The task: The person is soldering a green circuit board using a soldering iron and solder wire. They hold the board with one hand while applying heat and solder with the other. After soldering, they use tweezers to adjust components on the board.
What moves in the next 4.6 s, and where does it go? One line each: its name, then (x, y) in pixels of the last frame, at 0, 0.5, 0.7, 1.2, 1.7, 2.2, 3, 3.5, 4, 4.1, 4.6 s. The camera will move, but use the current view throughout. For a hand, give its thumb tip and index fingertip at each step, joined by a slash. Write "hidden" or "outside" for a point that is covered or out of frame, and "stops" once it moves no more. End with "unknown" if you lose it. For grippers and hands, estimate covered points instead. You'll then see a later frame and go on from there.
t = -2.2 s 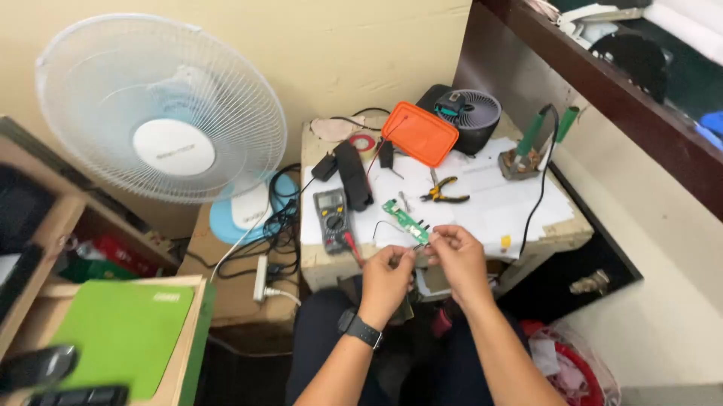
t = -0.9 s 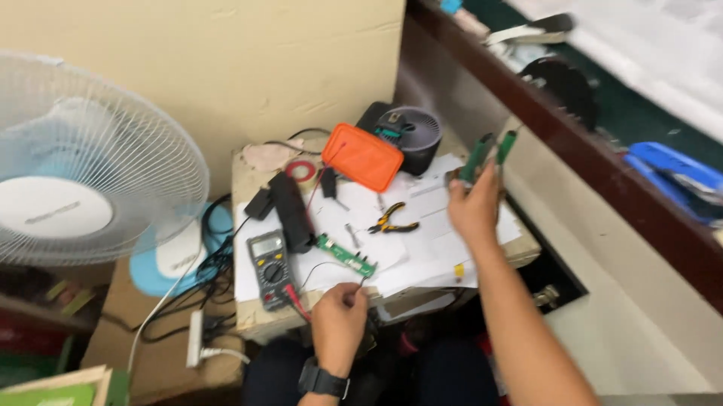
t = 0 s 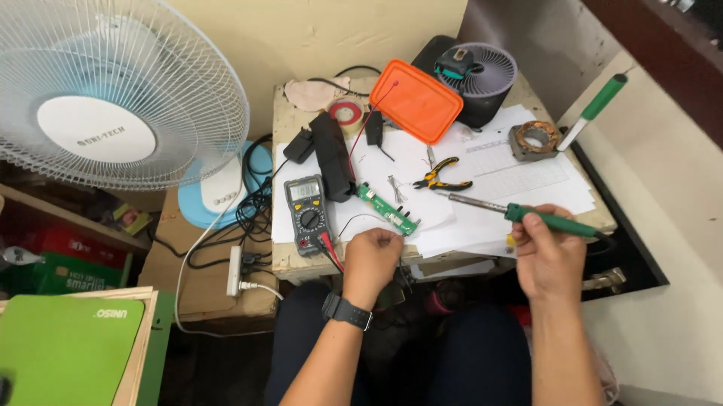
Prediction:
green-handled soldering iron: (520, 213) (487, 235) (483, 236) (480, 228) stops
right hand: (527, 215)/(540, 209) (506, 227)/(513, 231) (505, 225)/(512, 231) (500, 211)/(505, 218) (500, 206)/(504, 217) (496, 205)/(501, 215) (495, 206)/(499, 216) (494, 206)/(498, 216) (492, 208)/(496, 217) (491, 211)/(496, 216) (492, 214)/(499, 216)

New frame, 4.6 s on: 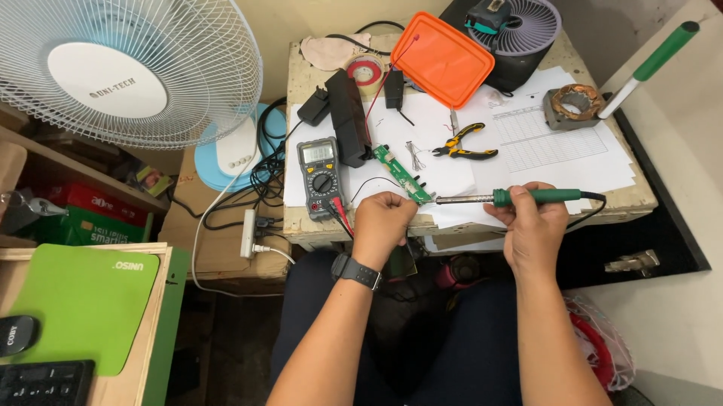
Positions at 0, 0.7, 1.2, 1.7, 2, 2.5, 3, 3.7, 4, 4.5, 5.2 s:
green-handled soldering iron: (505, 197) (504, 198) (503, 192) (503, 193) (503, 192) (501, 190) (502, 195) (507, 191) (508, 192) (521, 184) (498, 184)
right hand: (516, 186)/(523, 188) (515, 186)/(523, 188) (511, 181)/(518, 186) (514, 181)/(520, 187) (513, 180)/(518, 187) (510, 176)/(516, 185) (508, 184)/(517, 188) (518, 187)/(530, 184) (520, 191)/(531, 185) (537, 176)/(541, 183) (515, 173)/(535, 159)

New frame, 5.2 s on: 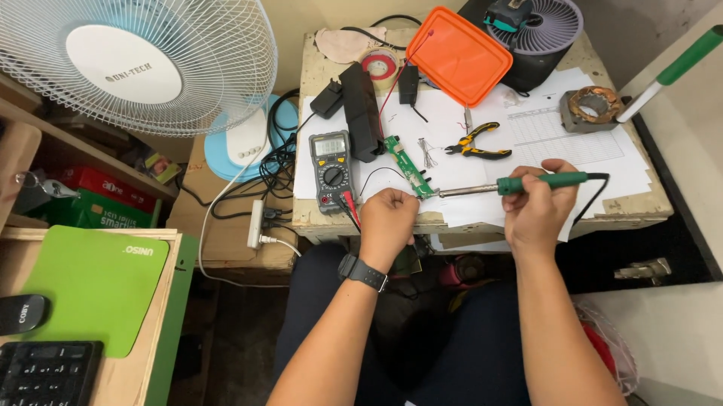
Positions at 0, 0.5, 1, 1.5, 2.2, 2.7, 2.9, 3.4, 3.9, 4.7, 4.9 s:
right hand: (528, 175)/(549, 162) (526, 177)/(547, 165) (523, 176)/(546, 164) (524, 173)/(543, 163) (522, 167)/(537, 163) (524, 167)/(539, 162) (525, 167)/(540, 162) (524, 167)/(540, 162) (521, 163)/(534, 158) (522, 165)/(535, 160) (529, 166)/(543, 164)

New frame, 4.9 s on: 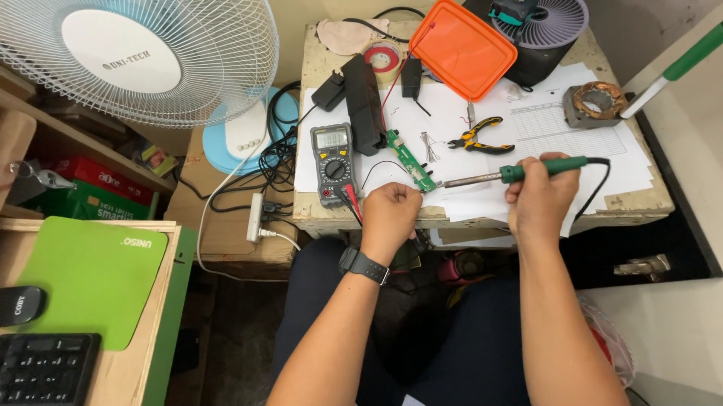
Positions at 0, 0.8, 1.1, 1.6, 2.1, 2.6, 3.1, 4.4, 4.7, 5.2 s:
green-handled soldering iron: (512, 174) (496, 244) (493, 244) (481, 252) (475, 254) stops
right hand: (531, 160)/(545, 157) (504, 251)/(507, 242) (498, 250)/(502, 239) (475, 268)/(484, 254) (467, 275)/(466, 270) stops

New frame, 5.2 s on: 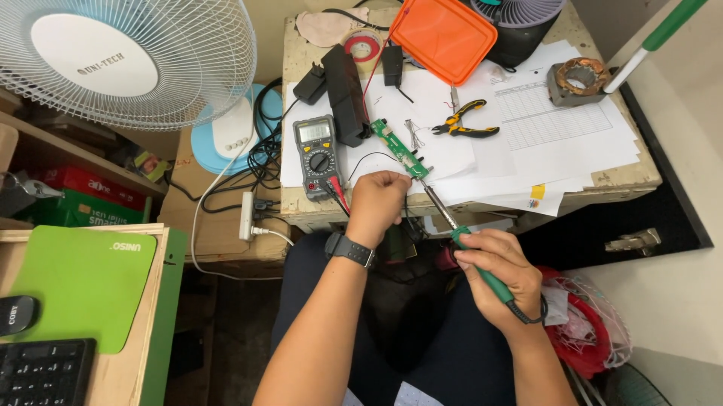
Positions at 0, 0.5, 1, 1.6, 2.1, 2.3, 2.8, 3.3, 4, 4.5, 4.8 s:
green-handled soldering iron: (464, 239) (465, 239) (465, 235) (521, 225) (514, 227) (497, 228) (489, 218) (487, 218) (491, 215) stops
right hand: (458, 260)/(455, 255) (458, 258)/(456, 255) (461, 254)/(456, 251) (521, 242)/(537, 226) (517, 240)/(535, 230) (499, 238)/(518, 231) (492, 226)/(508, 218) (488, 226)/(504, 218) (490, 226)/(502, 214) (491, 233)/(502, 219) (493, 228)/(505, 214)

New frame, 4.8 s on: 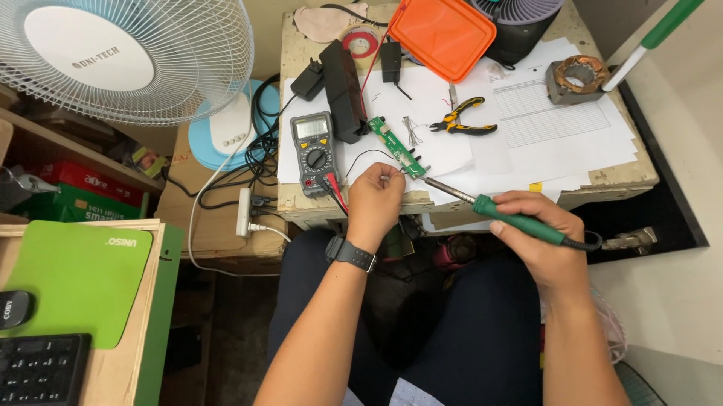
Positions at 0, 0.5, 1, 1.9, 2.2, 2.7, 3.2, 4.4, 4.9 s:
green-handled soldering iron: (488, 208) (493, 204) (597, 178) (626, 144) (620, 142) (616, 134) (642, 131) (490, 184) (494, 180)
thin dark wire: (404, 173) (405, 173) (403, 176) (403, 174) (404, 176) (404, 175) (402, 176) (427, 195) (400, 212)
left hand: (396, 179)/(400, 182) (396, 178)/(401, 180) (396, 178)/(401, 179) (395, 182)/(399, 184) (396, 182)/(400, 184) (396, 183)/(400, 186) (397, 179)/(399, 187) (428, 200)/(426, 194) (403, 216)/(398, 210)
right hand: (488, 223)/(500, 209) (493, 219)/(507, 204) (594, 188)/(620, 186) (626, 142)/(640, 149) (608, 152)/(621, 145) (605, 149)/(602, 146) (641, 135)/(654, 143) (450, 221)/(470, 200) (450, 211)/(466, 193)

